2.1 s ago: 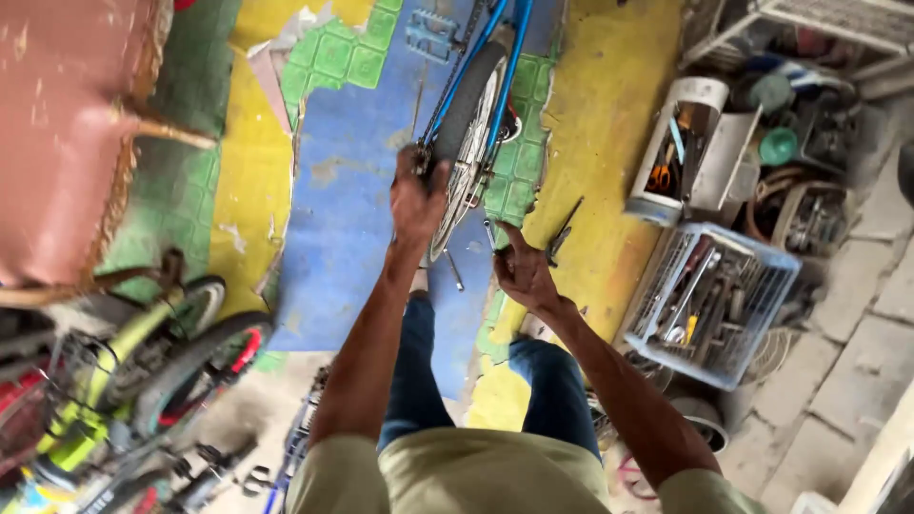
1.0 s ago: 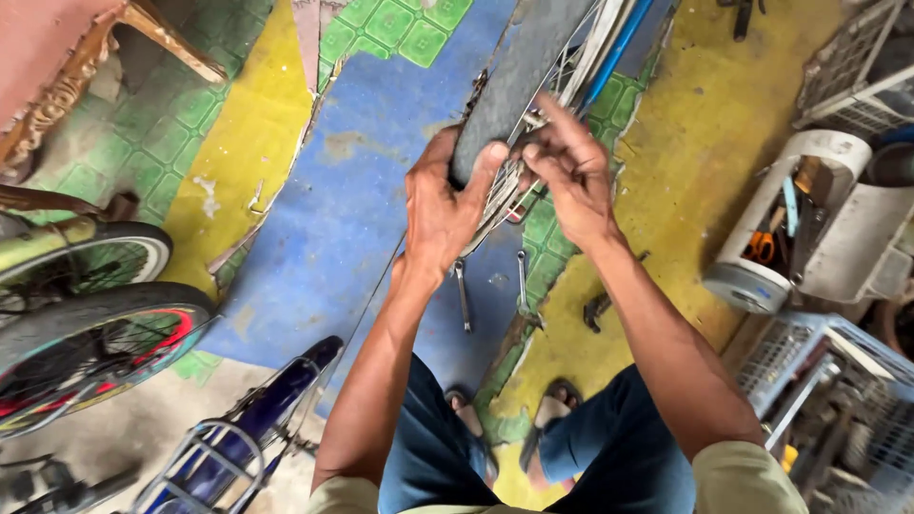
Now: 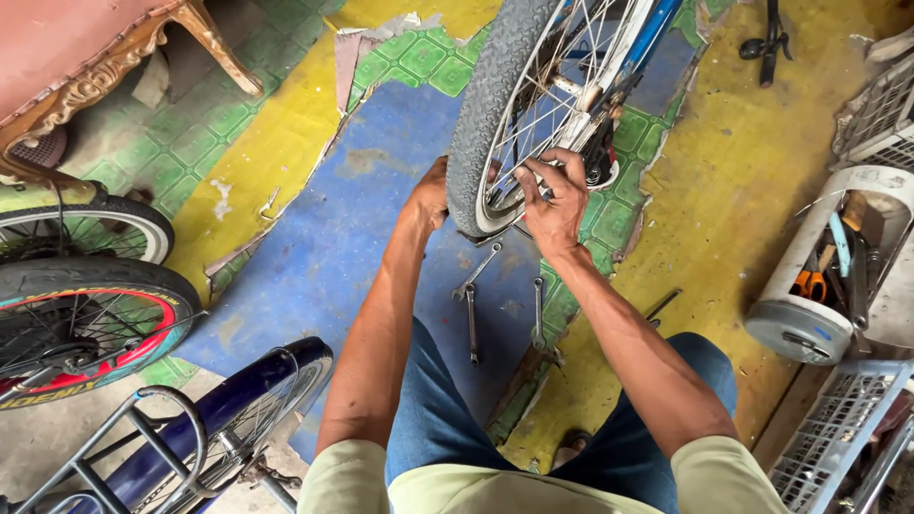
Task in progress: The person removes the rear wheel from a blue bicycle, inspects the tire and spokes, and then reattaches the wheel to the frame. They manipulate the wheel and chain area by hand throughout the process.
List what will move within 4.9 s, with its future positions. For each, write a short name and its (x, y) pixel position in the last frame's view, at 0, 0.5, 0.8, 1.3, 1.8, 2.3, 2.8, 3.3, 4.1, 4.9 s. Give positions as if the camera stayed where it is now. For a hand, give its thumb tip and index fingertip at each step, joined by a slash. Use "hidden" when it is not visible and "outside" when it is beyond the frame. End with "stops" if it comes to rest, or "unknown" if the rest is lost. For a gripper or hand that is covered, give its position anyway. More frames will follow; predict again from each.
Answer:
bicycle rear wheel with grey tire: (528, 103) (536, 110) (538, 114) (537, 123) (530, 122) (532, 122) (533, 123) (567, 78) (556, 89) (521, 126)
left hand: (495, 173)/(496, 166) (504, 182)/(505, 167) (509, 182)/(508, 159) (513, 180)/(514, 162) (509, 172)/(512, 158) (502, 162)/(512, 156) (512, 178)/(514, 161) (507, 175)/(512, 161) (505, 162)/(517, 154) (507, 154)/(523, 157)
right hand: (521, 172)/(527, 159) (521, 174)/(527, 163) (522, 175)/(528, 165) (523, 183)/(519, 167) (535, 168)/(546, 158) (519, 168)/(522, 173) (526, 171)/(521, 168) (517, 168)/(513, 163) (518, 159)/(514, 156) (528, 154)/(525, 149)

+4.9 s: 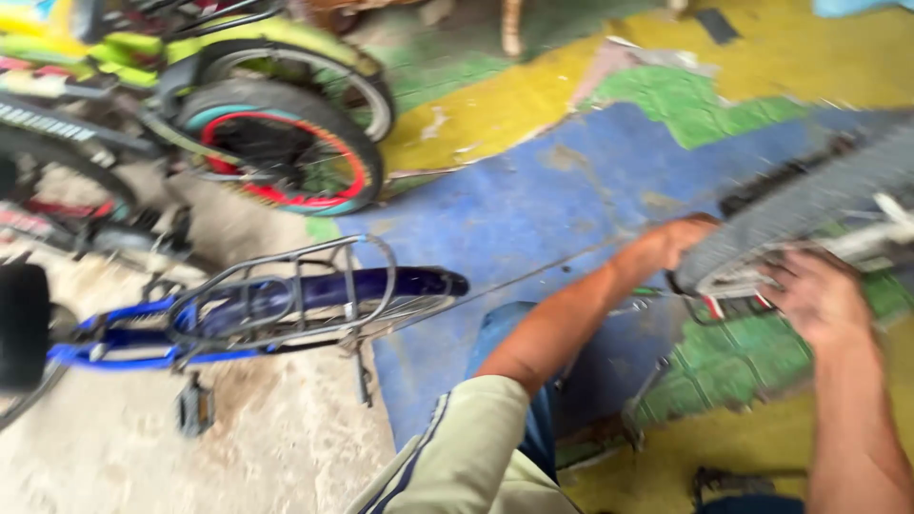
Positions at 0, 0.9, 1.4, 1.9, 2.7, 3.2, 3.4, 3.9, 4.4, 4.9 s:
bicycle rear wheel with grey tire: (807, 214) (867, 206) (843, 213) (841, 214) (846, 205) (851, 203) stops

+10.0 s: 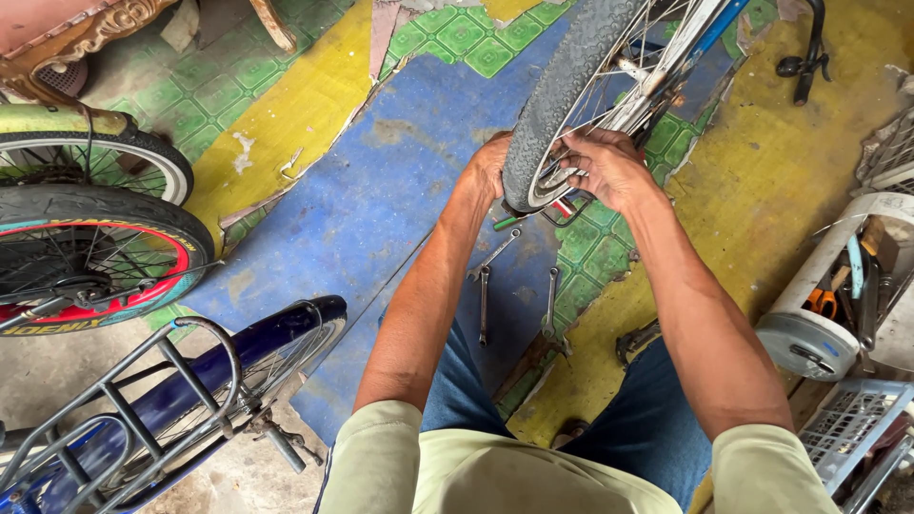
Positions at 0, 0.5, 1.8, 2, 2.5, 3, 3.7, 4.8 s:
right hand: (562, 133)/(560, 134) (562, 131)/(561, 127) (564, 129)/(561, 129) (564, 129)/(560, 124) (562, 124)/(558, 126) (562, 129)/(558, 123) (565, 127)/(565, 115) (565, 127)/(568, 119)

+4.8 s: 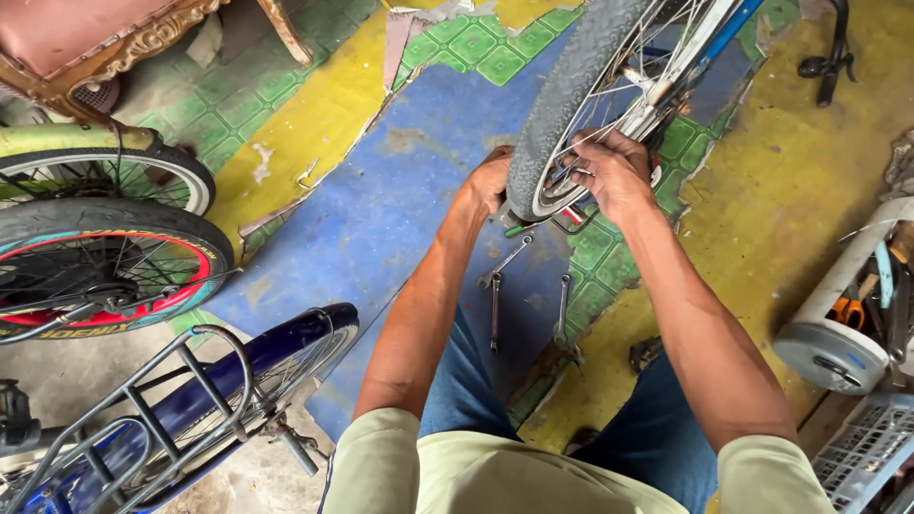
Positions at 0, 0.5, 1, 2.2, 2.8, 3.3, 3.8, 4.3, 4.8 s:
bicycle rear wheel with grey tire: (600, 97) (599, 101) (599, 100) (598, 98) (598, 97) (599, 95) (600, 95) (592, 105) (588, 123)
left hand: (557, 145)/(568, 152) (555, 150)/(564, 154) (548, 142)/(561, 152) (560, 151)/(564, 153) (562, 152)/(568, 150) (565, 152)/(570, 149) (562, 149)/(570, 147) (565, 149)/(574, 139) (541, 134)/(553, 137)
right hand: (571, 137)/(574, 129) (568, 141)/(573, 134) (568, 143)/(571, 138) (569, 149)/(565, 138) (567, 143)/(564, 137) (571, 141)/(564, 135) (569, 138)/(565, 134) (582, 127)/(581, 123) (587, 147)/(585, 153)

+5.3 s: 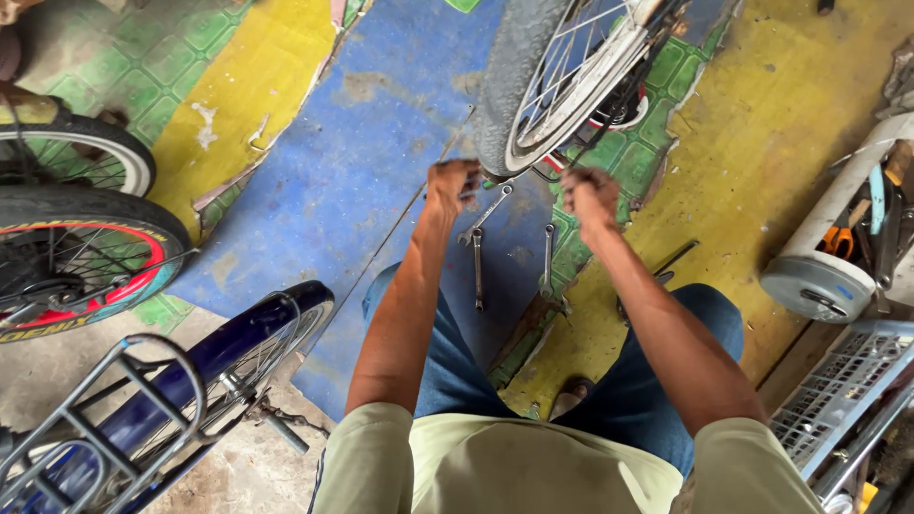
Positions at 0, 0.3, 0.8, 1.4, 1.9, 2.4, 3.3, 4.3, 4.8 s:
bicycle rear wheel with grey tire: (560, 69) (560, 69) (560, 69) (560, 69) outside outside outside stops
left hand: (484, 150)/(486, 159) (512, 194)/(511, 197) (525, 208)/(522, 213) (453, 129)/(462, 136) (459, 93)/(501, 92) (501, 79)/(507, 95) (513, 94)/(513, 81) (540, 112)/(522, 104) (534, 115)/(527, 101)
right hand: (565, 171)/(562, 165) (542, 213)/(541, 205) (527, 211)/(540, 190) (566, 170)/(576, 155) (497, 179)/(525, 128) (511, 155)/(519, 133) (671, 65)/(679, 52) outside outside

